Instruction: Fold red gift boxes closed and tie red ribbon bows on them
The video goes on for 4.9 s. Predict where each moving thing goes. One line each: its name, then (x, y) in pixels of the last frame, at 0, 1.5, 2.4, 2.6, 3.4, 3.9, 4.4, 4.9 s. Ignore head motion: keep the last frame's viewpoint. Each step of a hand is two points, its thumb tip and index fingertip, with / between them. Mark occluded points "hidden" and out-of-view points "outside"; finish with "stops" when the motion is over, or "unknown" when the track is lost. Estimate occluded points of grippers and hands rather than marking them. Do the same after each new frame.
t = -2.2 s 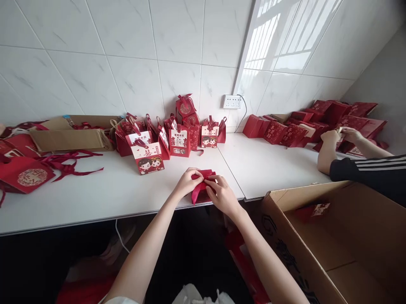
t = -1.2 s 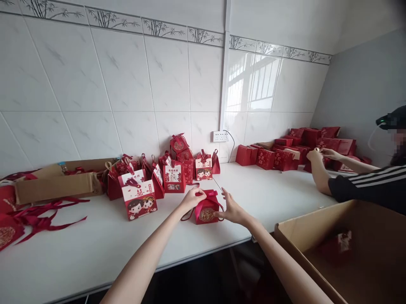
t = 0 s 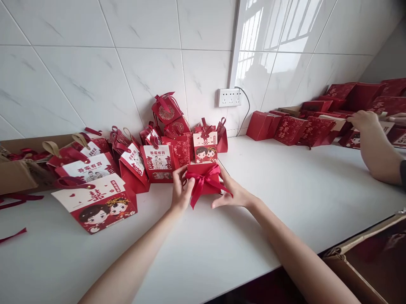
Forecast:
red gift box with ribbon bow and gold emblem: (204, 181) (207, 180) (208, 181) (208, 180) (208, 176) (222, 180) stops
left hand: (193, 176)/(187, 168) (193, 175)/(192, 183) (193, 177)/(191, 181) (193, 177)/(191, 183) (212, 189)/(214, 189) (231, 211)/(234, 214) (230, 212)/(233, 213) (228, 208)/(232, 211)
right hand: (215, 198)/(210, 161) (222, 170)/(219, 179) (222, 171)/(227, 179) (222, 171)/(228, 180) (210, 191)/(219, 158) (219, 203)/(247, 163) (220, 196)/(247, 163) (217, 196)/(246, 162)

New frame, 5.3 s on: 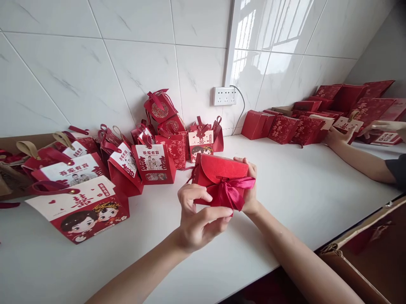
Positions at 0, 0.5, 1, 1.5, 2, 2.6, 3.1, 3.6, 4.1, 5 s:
red gift box with ribbon bow and gold emblem: (221, 181) (219, 178) (218, 177) (220, 176) (220, 177) (220, 175) (209, 181) (206, 186) (205, 188) (205, 192)
left hand: (226, 210)/(229, 212) (212, 200)/(215, 200) (195, 182)/(199, 184) (217, 201)/(223, 204) (218, 201)/(224, 202) (221, 204)/(227, 208) (180, 168)/(180, 174) (188, 177)/(186, 164) (200, 201)/(192, 166) (194, 169)/(189, 178)
right hand: (216, 203)/(244, 161) (215, 203)/(245, 158) (214, 200)/(242, 157) (216, 202)/(245, 158) (216, 203)/(246, 159) (218, 201)/(249, 160) (218, 186)/(216, 160) (210, 199)/(207, 171) (208, 200)/(212, 164) (215, 172)/(222, 183)

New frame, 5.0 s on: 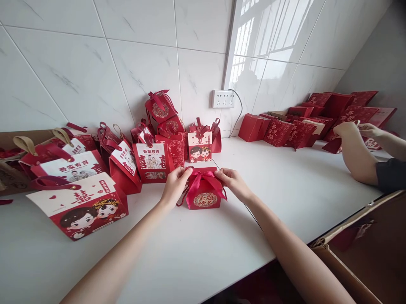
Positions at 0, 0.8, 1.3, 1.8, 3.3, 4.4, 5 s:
red gift box with ribbon bow and gold emblem: (204, 190) (205, 189) (205, 189) (204, 188) (219, 177) (223, 175) (228, 176)
left hand: (194, 168)/(188, 177) (195, 174)/(191, 181) (195, 174)/(190, 181) (193, 172)/(191, 177) (222, 199)/(221, 207) (219, 191)/(220, 195) (229, 212)/(236, 220)
right hand: (214, 171)/(221, 182) (217, 170)/(224, 179) (218, 169)/(224, 176) (212, 195)/(211, 162) (211, 203)/(242, 159) (214, 201)/(251, 160) (216, 205)/(259, 164)

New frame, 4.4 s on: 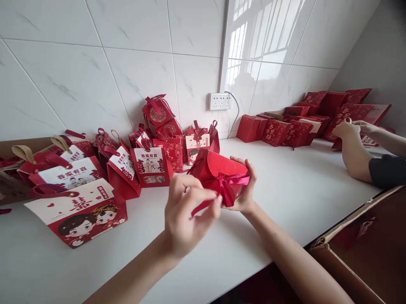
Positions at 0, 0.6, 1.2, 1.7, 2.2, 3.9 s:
red gift box with ribbon bow and gold emblem: (219, 177) (224, 179) (282, 230) outside outside hidden
left hand: (216, 194)/(216, 197) (225, 215)/(232, 222) (246, 277)/(256, 294) outside unknown
right hand: (212, 204)/(247, 161) (214, 208)/(255, 166) (285, 227)/(260, 228) outside outside (355, 299)/(330, 274)

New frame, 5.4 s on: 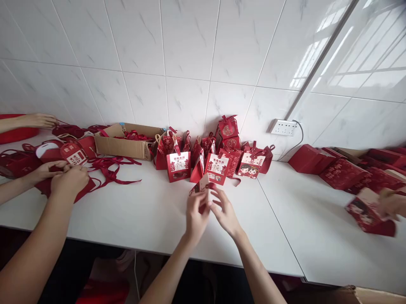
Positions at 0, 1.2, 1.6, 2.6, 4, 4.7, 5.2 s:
red and cream cartoon couple gift box: (202, 191) (241, 232) (240, 234) (243, 234) (243, 237) (244, 236) (236, 224)
left hand: (208, 202)/(207, 195) (249, 210)/(247, 210) (244, 213)/(248, 210) (242, 217)/(238, 200) (243, 217)/(239, 211) (248, 221)/(240, 213) (236, 231)/(231, 222)
right hand: (207, 200)/(209, 187) (246, 215)/(247, 217) (247, 224)/(247, 216) (246, 219)/(250, 221) (256, 216)/(251, 213) (275, 219)/(266, 218) (255, 230)/(250, 227)

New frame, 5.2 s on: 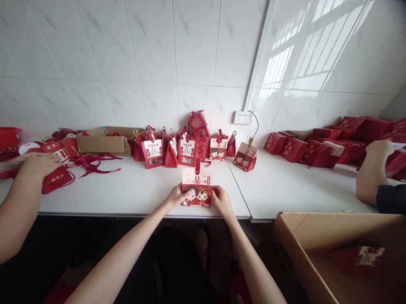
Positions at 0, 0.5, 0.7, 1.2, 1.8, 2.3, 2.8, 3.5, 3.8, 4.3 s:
red and cream cartoon couple gift box: (197, 187) (198, 188) (200, 189) (201, 189) (199, 186) (199, 186) (200, 177) (194, 174) stops
left hand: (194, 190)/(194, 187) (194, 192)/(196, 188) (198, 194)/(200, 189) (196, 194)/(195, 190) (195, 189)/(195, 184) (195, 190)/(197, 182) (200, 162)/(197, 152) (194, 165)/(198, 161) stops
right hand: (212, 190)/(209, 190) (211, 188)/(208, 189) (207, 190)/(208, 189) (208, 190)/(209, 187) (205, 186)/(206, 183) (206, 185)/(205, 182) (205, 165)/(206, 165) (200, 165)/(201, 165) (203, 162)/(201, 162) (202, 161)/(202, 163)

